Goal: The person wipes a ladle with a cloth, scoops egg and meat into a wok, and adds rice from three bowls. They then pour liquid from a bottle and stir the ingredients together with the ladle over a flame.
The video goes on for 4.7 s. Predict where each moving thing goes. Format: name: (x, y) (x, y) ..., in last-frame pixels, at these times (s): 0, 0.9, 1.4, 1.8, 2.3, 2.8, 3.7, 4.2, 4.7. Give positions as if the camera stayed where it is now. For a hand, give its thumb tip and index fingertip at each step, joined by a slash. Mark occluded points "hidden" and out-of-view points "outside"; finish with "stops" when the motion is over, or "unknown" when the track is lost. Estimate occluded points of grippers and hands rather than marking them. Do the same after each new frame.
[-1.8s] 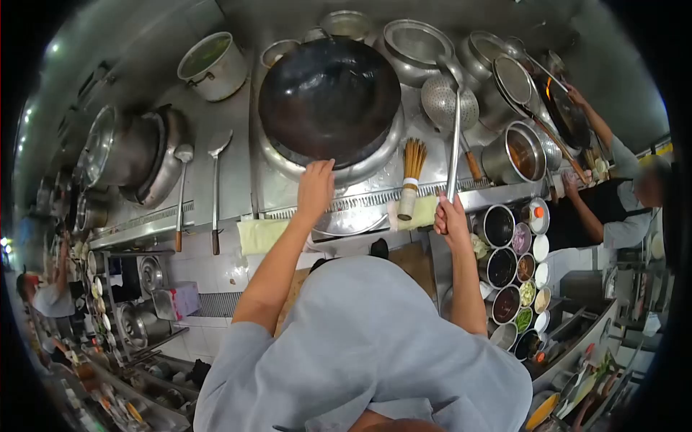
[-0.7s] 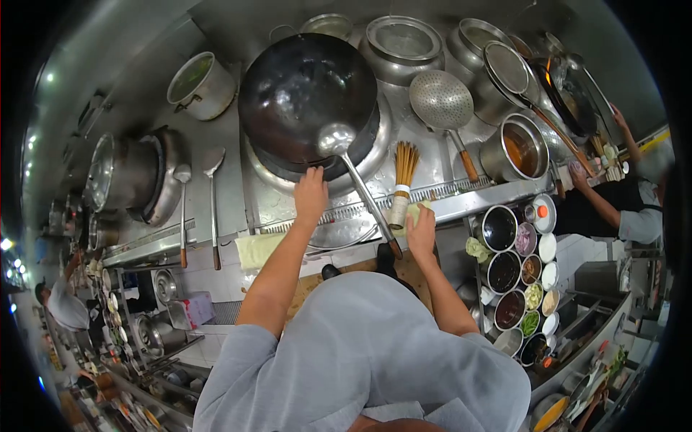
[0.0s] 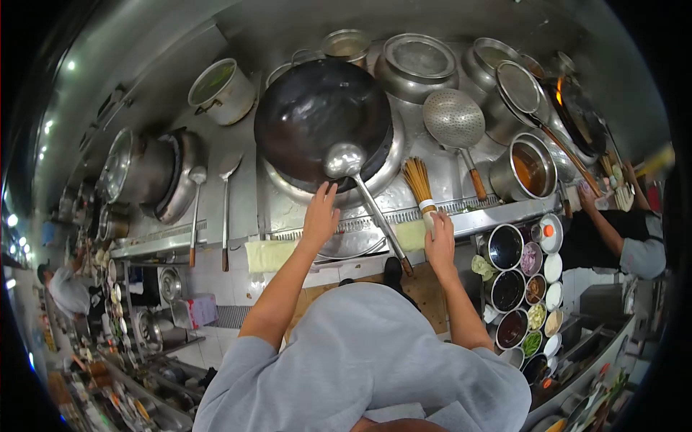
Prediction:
steel bowl of white rice: hidden hidden hidden outside outside outside outside outside (528, 336)
left hand: (337, 210)/(334, 185) (332, 181)/(332, 183) (342, 208)/(340, 189) (383, 249)/(388, 236) (424, 392)/(437, 390) (447, 430)/(454, 431) outside (491, 417)/(488, 416) (508, 317)/(502, 321)
right hand: (431, 231)/(435, 213) (405, 260)/(413, 253) (428, 304)/(436, 298) (403, 369)/(409, 368) outside/(430, 431) outside outside outside (563, 339)/(563, 334)

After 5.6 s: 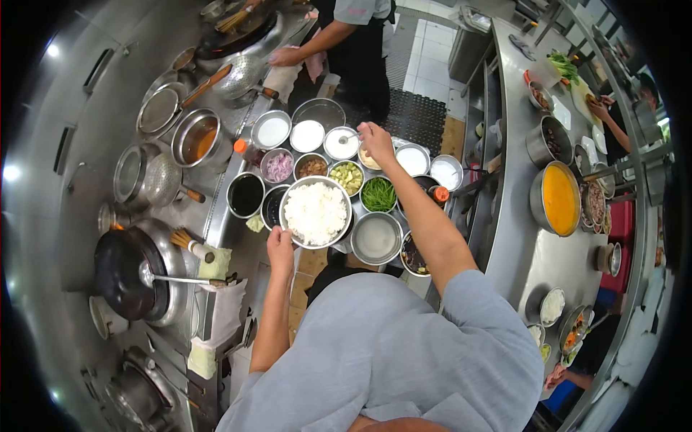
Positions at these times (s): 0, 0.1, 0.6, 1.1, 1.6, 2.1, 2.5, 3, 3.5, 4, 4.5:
steel bowl of white rice: (315, 212) (317, 210) (292, 175) (284, 158) (287, 152) (297, 152) (287, 144) (335, 141) (299, 157) (318, 165) (312, 168)
small metal seasoning spoon: (351, 137) (351, 140) (366, 145) (355, 151) (357, 151) (346, 140) (352, 146) (388, 106) (391, 141) (394, 138) (394, 145)
left hand: (288, 229)/(287, 237) (290, 228)/(288, 236) (270, 191)/(268, 197) (264, 173)/(264, 179) (267, 165)/(266, 171) (278, 163)/(278, 170) (266, 156)/(264, 162) (312, 152)/(310, 158) (277, 180)/(277, 185) (294, 186)/(293, 194) (291, 189)/(290, 197)
right hand: (363, 127)/(360, 132) (366, 130)/(362, 135) (375, 149)/(370, 148) (370, 155)/(366, 155) (380, 163)/(375, 160) (363, 145)/(361, 145) (378, 153)/(372, 151) (421, 120)/(414, 119) (416, 132)/(409, 135) (417, 133)/(410, 136) (418, 135)/(412, 140)

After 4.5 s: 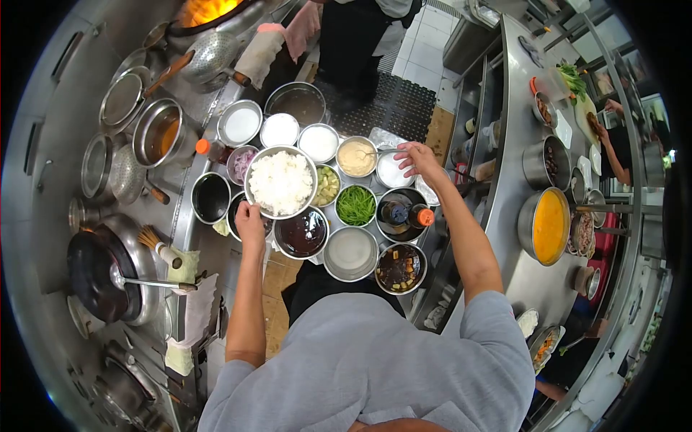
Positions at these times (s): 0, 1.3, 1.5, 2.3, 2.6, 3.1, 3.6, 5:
steel bowl of white rice: (281, 181) (275, 179) (277, 178) (341, 161) (334, 166) (333, 169) (349, 167) (335, 170)
small metal seasoning spoon: (378, 152) (369, 150) (371, 151) (416, 172) (425, 164) (422, 177) (427, 166) (428, 165)
left hand: (257, 203)/(256, 211) (251, 199)/(251, 208) (252, 198)/(252, 206) (309, 175)/(307, 180) (301, 181)/(299, 188) (300, 183)/(297, 190) (316, 178)/(315, 183) (306, 182)/(303, 190)
right hand: (407, 145)/(399, 149) (395, 142)/(386, 144) (402, 140)/(392, 143) (447, 174)/(438, 175) (449, 173)/(441, 170) (451, 178)/(442, 179) (472, 173)/(459, 172) (466, 168)/(455, 169)

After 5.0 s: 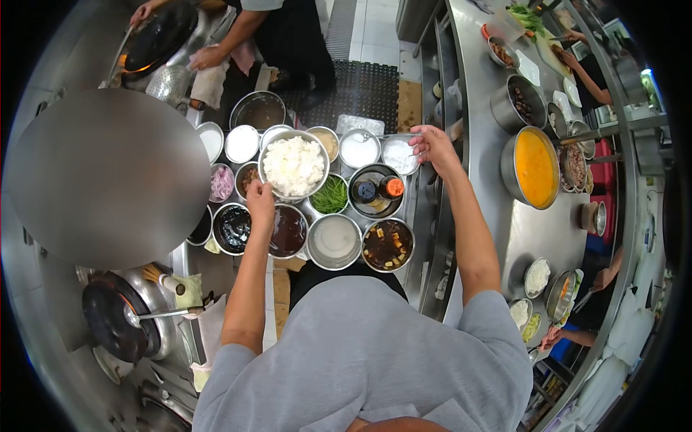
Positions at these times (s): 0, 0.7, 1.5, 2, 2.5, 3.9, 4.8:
long steel ladle: (157, 314) (157, 314) (157, 314) (157, 314) (157, 314) (143, 319) (135, 322)
steel bowl of white rice: (293, 164) (340, 185) (483, 301) stops
small metal seasoning spoon: (384, 135) hidden hidden hidden hidden hidden (348, 169)
left hand: (271, 184)/(269, 192) (301, 181)/(296, 187) (465, 290)/(462, 288) (275, 343)/(272, 336) (322, 418)/(324, 419) (221, 382)/(218, 377) (181, 375)/(174, 366)
right hand: (423, 128)/(413, 132) (430, 214)/(433, 202) (402, 335)/(400, 328) (387, 320)/(388, 316) (322, 333)/(329, 333) (176, 324)/(179, 316) (235, 301)/(235, 297)

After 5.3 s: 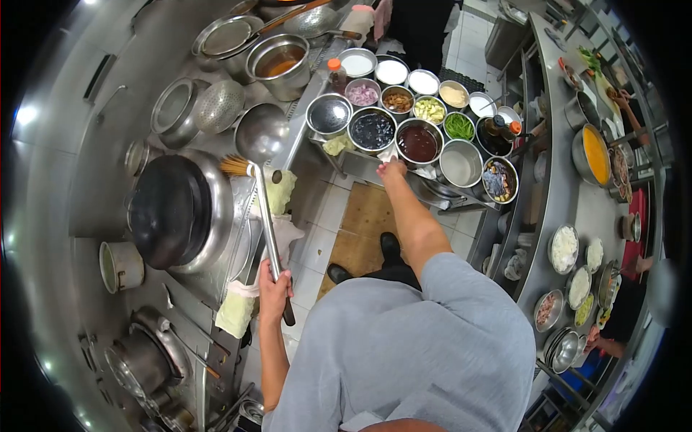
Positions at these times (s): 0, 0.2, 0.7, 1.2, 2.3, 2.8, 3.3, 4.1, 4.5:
long steel ladle: (263, 200) (273, 193) (242, 165) (231, 177) (262, 173) (275, 204) (284, 220) (273, 200) (269, 170)
white wiping cloth: (388, 156) (377, 161) (276, 248) (272, 255) (241, 138) (301, 119) (268, 199) (263, 190) (250, 206)
left hand: (288, 271)/(281, 260) (292, 271)/(285, 259) (277, 241)/(263, 230) (268, 243)/(257, 236) (276, 265)/(264, 251) (262, 283)/(248, 270) (258, 282)/(245, 266) (273, 265)/(257, 249) (271, 254)/(253, 235)
right hand: (391, 155)/(389, 159) (380, 168)/(376, 171) (301, 242)/(294, 250) (281, 250)/(280, 244) (253, 135)/(250, 122) (305, 120)/(302, 115) (282, 183)/(269, 184) (286, 182)/(271, 172) (259, 194)/(258, 193)

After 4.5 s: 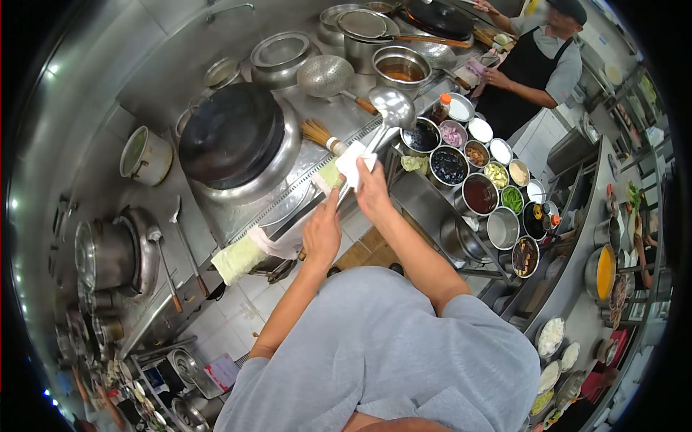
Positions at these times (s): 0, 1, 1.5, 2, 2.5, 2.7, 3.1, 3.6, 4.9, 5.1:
long steel ladle: (370, 148) (374, 157) (358, 145) (356, 158) (345, 153) (334, 161) (323, 167) (329, 173) (339, 177) (346, 163)
white wiping cloth: (355, 163) (379, 124) (353, 149) (354, 141) (338, 151) (337, 145) (384, 145) (397, 145) (353, 99) (376, 94)
left hand: (339, 215)/(335, 190) (344, 215)/(364, 222) (343, 215)/(344, 216) (341, 224)/(331, 217) (338, 226)/(328, 216) (336, 226)/(334, 223) (319, 220)/(324, 221) (323, 230)/(327, 230) (326, 235)/(333, 236) (340, 236)/(339, 232)
right hand: (362, 159)/(358, 158) (396, 120)/(373, 133) (367, 139)/(351, 141) (357, 133)/(349, 139) (354, 143)/(339, 150) (351, 137)/(346, 141) (401, 144)/(386, 143) (406, 141)/(394, 137) (372, 106)/(370, 102) (379, 103)/(379, 96)

